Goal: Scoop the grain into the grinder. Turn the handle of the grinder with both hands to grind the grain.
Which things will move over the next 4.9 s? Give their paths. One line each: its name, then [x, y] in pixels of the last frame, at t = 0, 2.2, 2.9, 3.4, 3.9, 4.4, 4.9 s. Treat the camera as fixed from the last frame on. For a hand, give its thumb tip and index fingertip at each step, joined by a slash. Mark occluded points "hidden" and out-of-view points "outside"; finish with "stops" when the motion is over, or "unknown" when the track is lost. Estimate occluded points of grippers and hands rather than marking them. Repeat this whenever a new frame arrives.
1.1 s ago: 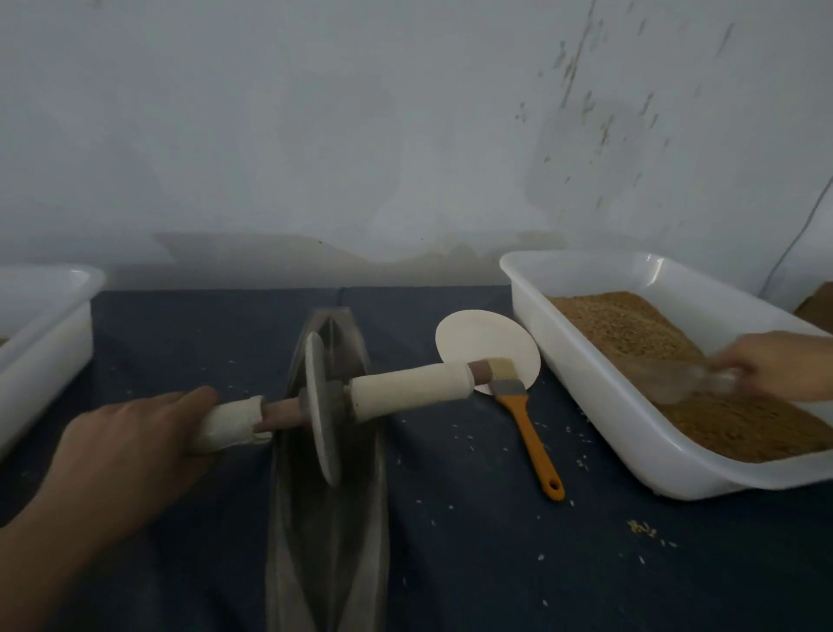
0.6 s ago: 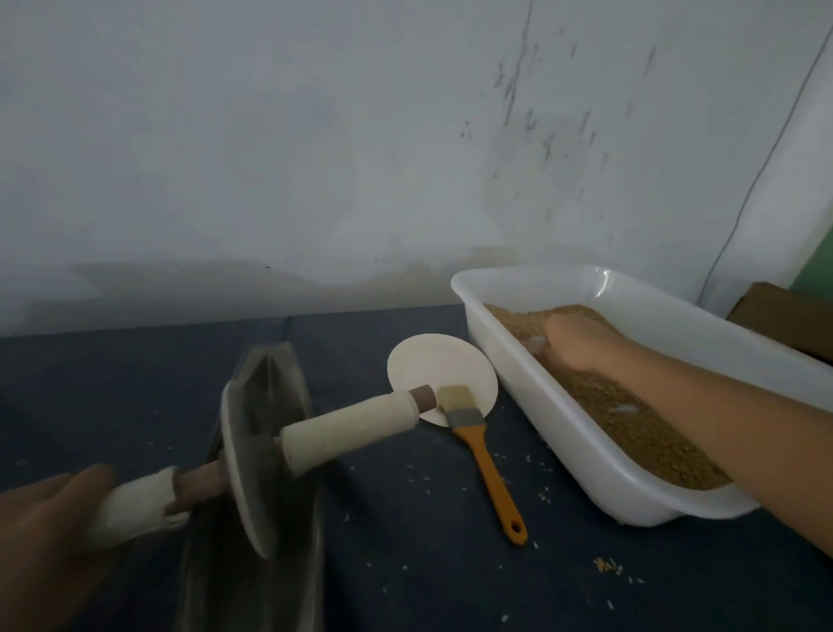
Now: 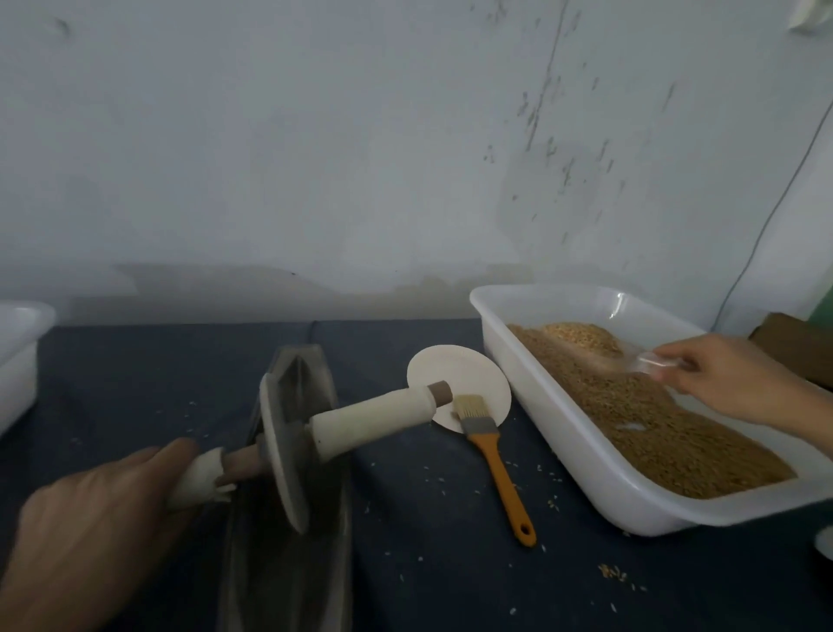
metal grinding wheel with wooden handles: [285, 451] hidden hidden [299, 422] [302, 428] [297, 422] [303, 481]
translucent plastic scoop: [596, 351] hidden hidden [617, 396] stops

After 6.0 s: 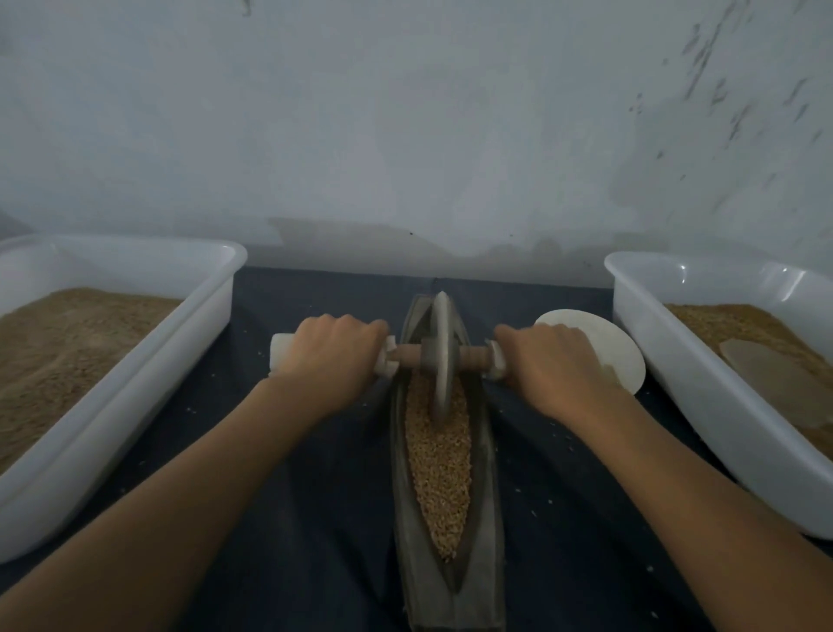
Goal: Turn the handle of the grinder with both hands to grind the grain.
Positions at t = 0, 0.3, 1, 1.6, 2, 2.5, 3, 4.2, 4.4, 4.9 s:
metal grinding wheel with wooden handles: [442, 356] [450, 435] [449, 447] [454, 451] [441, 360] [440, 429] [446, 433] [435, 350] [440, 428] [441, 349]
left hand: [379, 359]/[372, 347] [364, 438]/[363, 412] [370, 449]/[363, 425] [380, 478]/[365, 429] [373, 365]/[372, 348] [367, 437]/[358, 410] [361, 440]/[358, 411] [370, 352]/[360, 338] [363, 442]/[343, 416] [370, 350]/[362, 334]
right hand: [497, 368]/[507, 357] [534, 456]/[539, 434] [527, 457]/[520, 434] [512, 456]/[512, 435] [496, 372]/[499, 360] [520, 445]/[514, 419] [530, 471]/[526, 438] [511, 361]/[512, 348] [557, 467]/[542, 431] [499, 364]/[508, 345]

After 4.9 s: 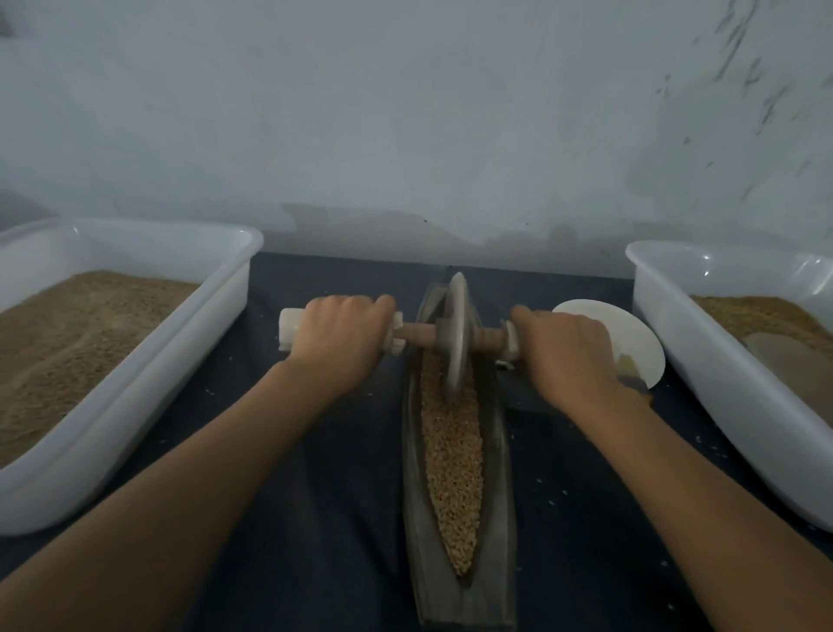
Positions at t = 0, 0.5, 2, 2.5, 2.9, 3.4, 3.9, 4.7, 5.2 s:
metal grinding wheel with wooden handles: [457, 336] [464, 394] [455, 371] [457, 444] [451, 341] [453, 410] [461, 424] [468, 439] [445, 360]
left hand: [385, 336]/[378, 320] [374, 397]/[368, 376] [384, 369]/[378, 351] [382, 445]/[366, 415] [381, 346]/[378, 330] [373, 411]/[364, 391] [373, 433]/[362, 407] [353, 460]/[354, 424] [380, 370]/[366, 355]
right hand: [515, 353]/[525, 333] [541, 421]/[546, 399] [527, 385]/[529, 366] [572, 510]/[563, 460] [518, 350]/[523, 334] [557, 453]/[551, 418] [564, 464]/[556, 433] [572, 483]/[570, 454] [520, 367]/[521, 346]

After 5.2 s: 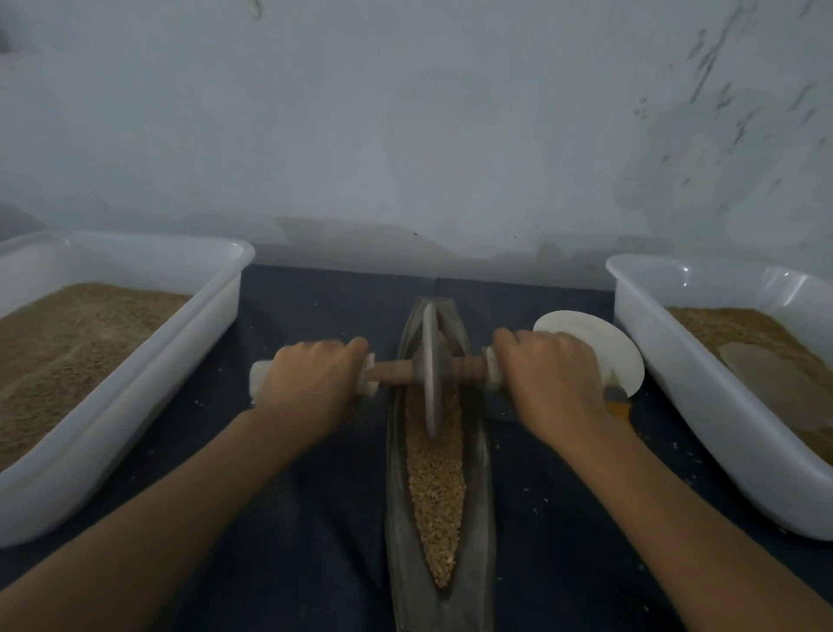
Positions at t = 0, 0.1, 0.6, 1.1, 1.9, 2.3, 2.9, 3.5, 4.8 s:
metal grinding wheel with wooden handles: [431, 370] [435, 416] [436, 358] [452, 425] [443, 395] [437, 401] [449, 356] [441, 365] [441, 407]
left hand: [367, 381]/[354, 366] [363, 427]/[346, 403] [368, 363]/[360, 348] [347, 450]/[344, 414] [371, 390]/[356, 377] [367, 405]/[352, 392] [375, 352]/[368, 335] [371, 364]/[362, 350] [351, 423]/[349, 399]
right hand: [503, 376]/[504, 357] [517, 443]/[513, 412] [497, 365]/[501, 352] [539, 481]/[531, 439] [514, 416]/[515, 395] [507, 425]/[506, 400] [490, 370]/[505, 355] [496, 375]/[508, 359] [528, 436]/[522, 409]

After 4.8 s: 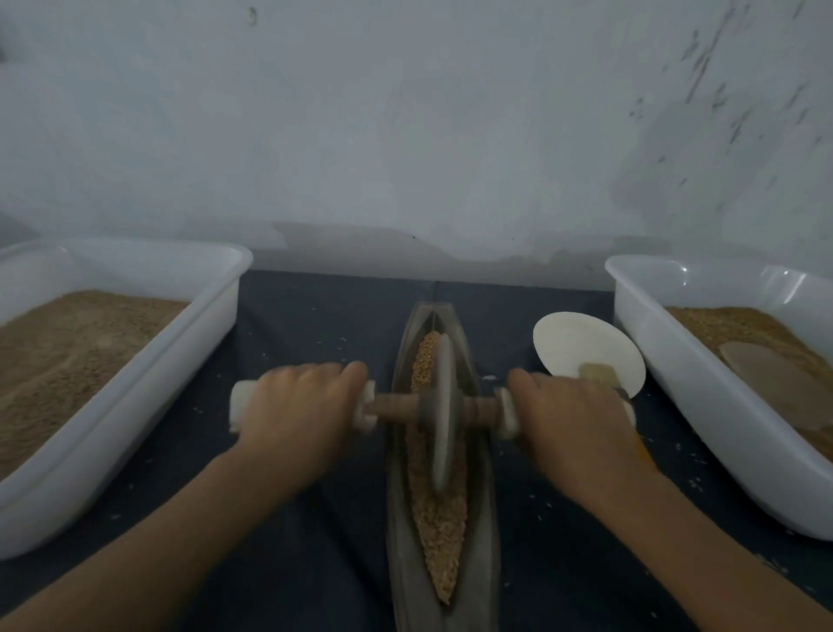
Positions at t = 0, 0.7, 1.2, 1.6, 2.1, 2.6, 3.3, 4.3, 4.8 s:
metal grinding wheel with wooden handles: [442, 410] [452, 445] [440, 431] [443, 376] [449, 446] [451, 412] [444, 389] [448, 457] [447, 395]
left hand: [351, 428]/[349, 404] [336, 475]/[337, 438] [358, 434]/[341, 421] [372, 378]/[366, 363] [358, 482]/[358, 440] [371, 414]/[369, 394] [368, 390]/[364, 373] [361, 482]/[357, 441] [372, 398]/[366, 377]
right hand: [530, 439]/[524, 412] [553, 514]/[543, 458] [552, 473]/[538, 435] [502, 380]/[509, 368] [556, 496]/[545, 458] [519, 445]/[521, 420] [510, 409]/[514, 387] [562, 513]/[550, 467] [512, 418]/[517, 397]

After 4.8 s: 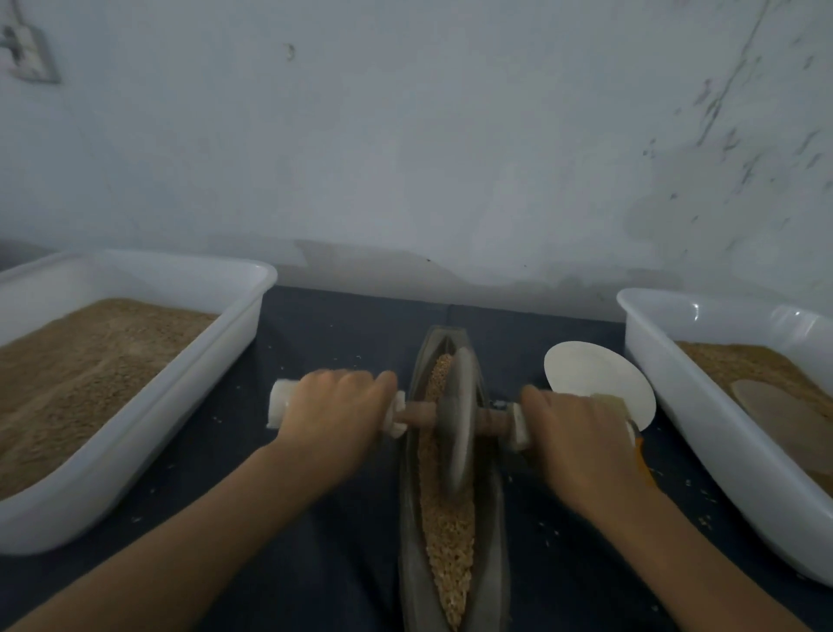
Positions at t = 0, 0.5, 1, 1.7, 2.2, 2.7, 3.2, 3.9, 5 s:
metal grinding wheel with wooden handles: [459, 418] [456, 393] [455, 476] [464, 476] [445, 436] [462, 387] [458, 462] [461, 475] [455, 394]
left hand: [386, 417]/[383, 397] [387, 396]/[382, 380] [368, 484]/[362, 457] [351, 505]/[363, 467] [379, 440]/[370, 425] [387, 384]/[386, 370] [374, 463]/[366, 443] [369, 495]/[370, 457] [383, 387]/[381, 375]
right hand: [522, 445]/[528, 424] [511, 406]/[526, 390] [571, 512]/[560, 483] [569, 553]/[562, 503] [539, 478]/[532, 442] [516, 404]/[526, 394] [563, 523]/[550, 478] [561, 546]/[554, 493] [509, 402]/[518, 388]

